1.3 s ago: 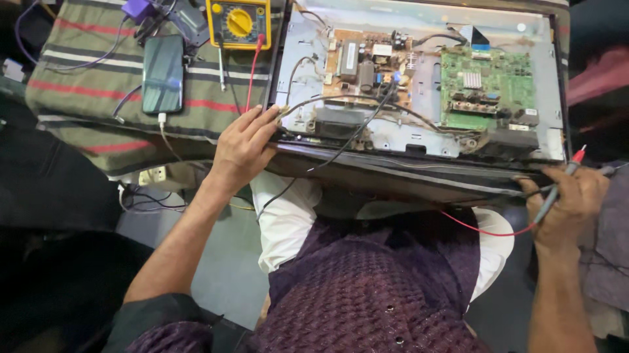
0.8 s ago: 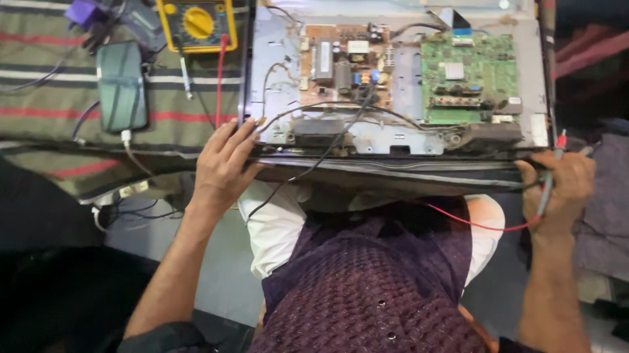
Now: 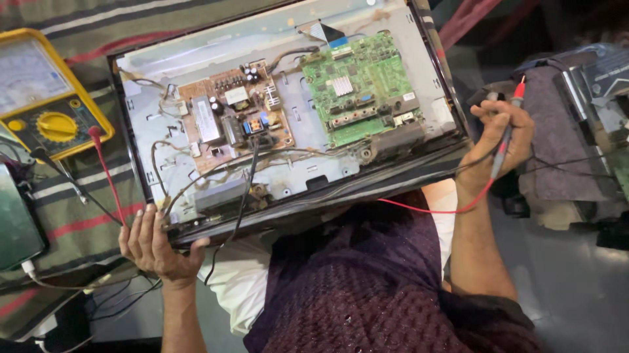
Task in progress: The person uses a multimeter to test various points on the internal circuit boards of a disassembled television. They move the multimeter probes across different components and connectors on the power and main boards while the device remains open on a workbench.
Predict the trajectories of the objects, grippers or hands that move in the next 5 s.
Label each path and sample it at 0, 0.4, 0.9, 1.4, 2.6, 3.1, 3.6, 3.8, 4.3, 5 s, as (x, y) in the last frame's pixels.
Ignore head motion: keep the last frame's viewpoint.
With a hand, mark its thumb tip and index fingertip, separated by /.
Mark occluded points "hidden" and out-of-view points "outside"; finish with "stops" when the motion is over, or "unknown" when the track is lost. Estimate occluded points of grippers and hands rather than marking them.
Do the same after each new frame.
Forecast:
red and grey multimeter probe: (507, 132) (508, 125) (508, 123) (511, 122) (511, 121) (509, 122) (522, 141) (478, 184) (369, 275) (424, 198)
grey multimeter probe with black lead: (490, 106) (486, 110) (484, 110) (484, 111) (483, 109) (479, 109) (487, 117) (441, 153) (329, 243) (267, 258)
left hand: (206, 237)/(160, 212) (206, 233)/(162, 211) (208, 232)/(163, 207) (211, 230)/(166, 206) (211, 228)/(166, 203) (208, 229)/(166, 202) (157, 247)/(139, 227) (223, 259)/(197, 253) (336, 259)/(327, 252) (279, 236)/(269, 228)
right hand: (503, 114)/(495, 107) (509, 110)/(497, 103) (512, 114)/(499, 103) (517, 115)/(501, 103) (520, 117)/(501, 102) (513, 107)/(498, 102) (520, 130)/(534, 115) (470, 179)/(477, 164) (341, 271)/(341, 264) (399, 190)/(404, 184)

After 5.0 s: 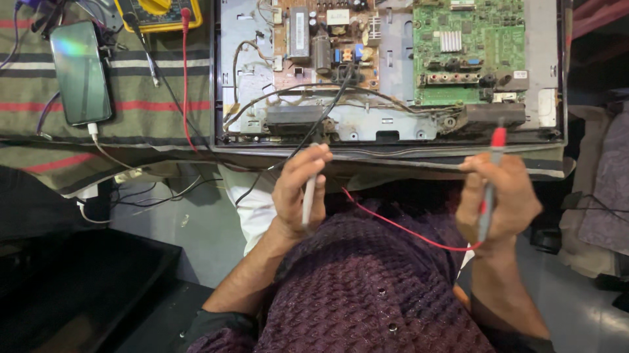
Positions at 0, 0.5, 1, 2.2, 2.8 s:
red and grey multimeter probe: (490, 183) (492, 180) (492, 172) (517, 128) (494, 2)
grey multimeter probe with black lead: (310, 191) (332, 189) (348, 181) (377, 162) (359, 165)
left hand: (325, 175)/(320, 164) (350, 171)/(344, 161) (357, 164)/(355, 154) (364, 157)/(361, 137) (273, 176)/(265, 170)
right hand: (465, 168)/(474, 162) (479, 168)/(506, 150) (478, 153)/(495, 140) (496, 107)/(498, 94) outside

